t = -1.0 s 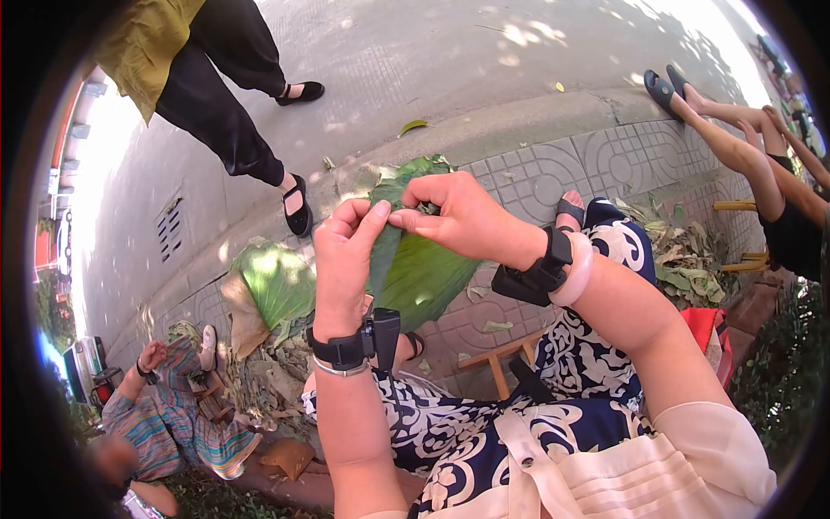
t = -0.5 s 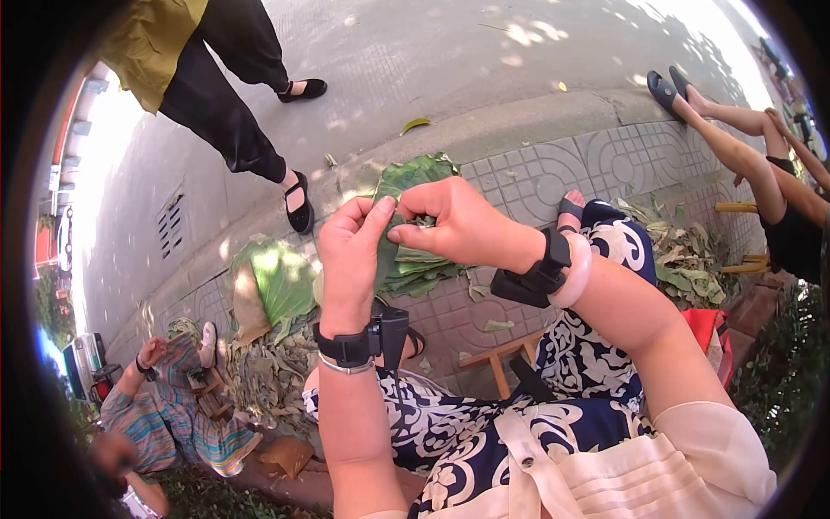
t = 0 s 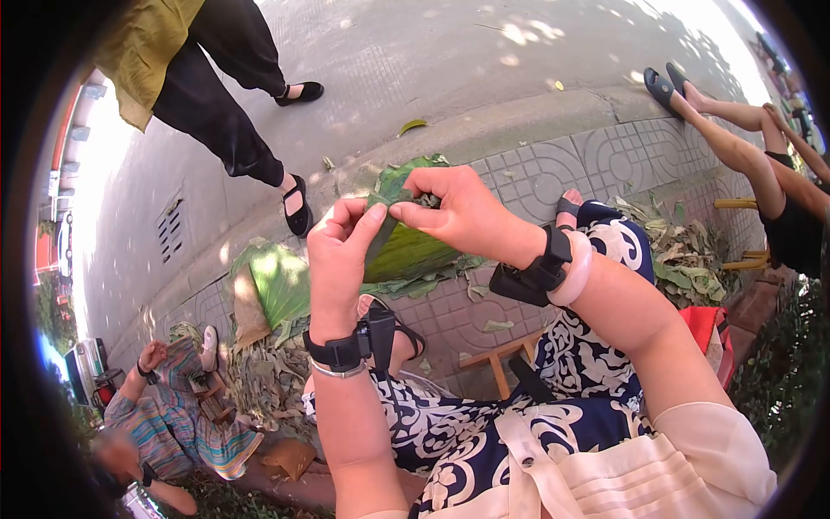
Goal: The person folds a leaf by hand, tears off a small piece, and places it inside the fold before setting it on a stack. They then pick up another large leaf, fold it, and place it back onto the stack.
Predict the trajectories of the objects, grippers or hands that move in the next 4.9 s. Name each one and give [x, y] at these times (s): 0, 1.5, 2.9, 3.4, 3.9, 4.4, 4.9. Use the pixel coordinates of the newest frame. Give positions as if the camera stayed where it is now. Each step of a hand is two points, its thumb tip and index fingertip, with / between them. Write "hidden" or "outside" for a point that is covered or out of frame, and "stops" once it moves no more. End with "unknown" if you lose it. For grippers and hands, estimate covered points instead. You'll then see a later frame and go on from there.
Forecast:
large green leaf: [405, 247] [416, 259] [506, 306] [487, 291] [493, 319] [498, 314] [503, 321]
left hand: [376, 206]/[377, 209] [390, 204]/[391, 217] [473, 229]/[467, 244] [461, 233]/[460, 243] [474, 255]/[467, 278] [473, 250]/[472, 254] [478, 260]/[475, 257]
right hand: [398, 213]/[418, 205] [403, 240]/[413, 218] [490, 273]/[481, 246] [499, 266]/[482, 245] [492, 283]/[478, 257] [501, 262]/[490, 244] [496, 295]/[472, 256]

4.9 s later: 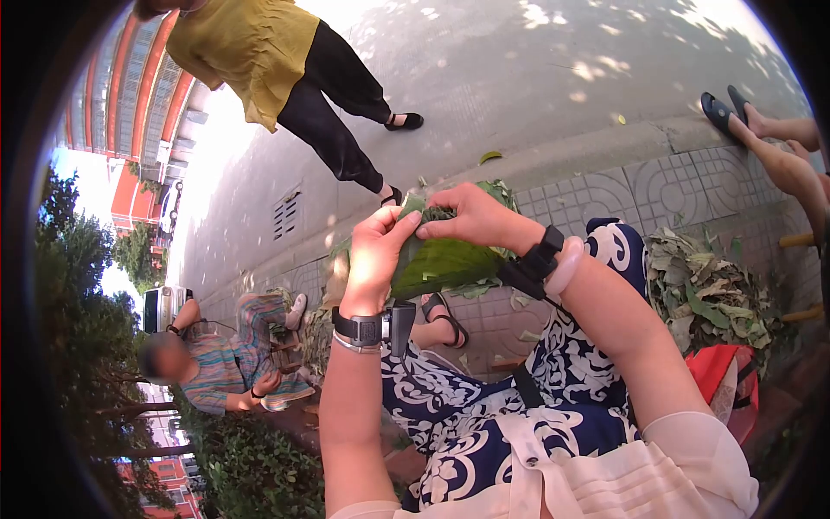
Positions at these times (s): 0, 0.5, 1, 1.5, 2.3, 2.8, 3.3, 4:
right hand: [425, 237]/[426, 220] [432, 230]/[428, 218] [430, 220]/[433, 211] [427, 231]/[422, 216] [424, 234]/[424, 219] [422, 233]/[426, 224] [421, 235]/[424, 224] [425, 226]/[428, 216]

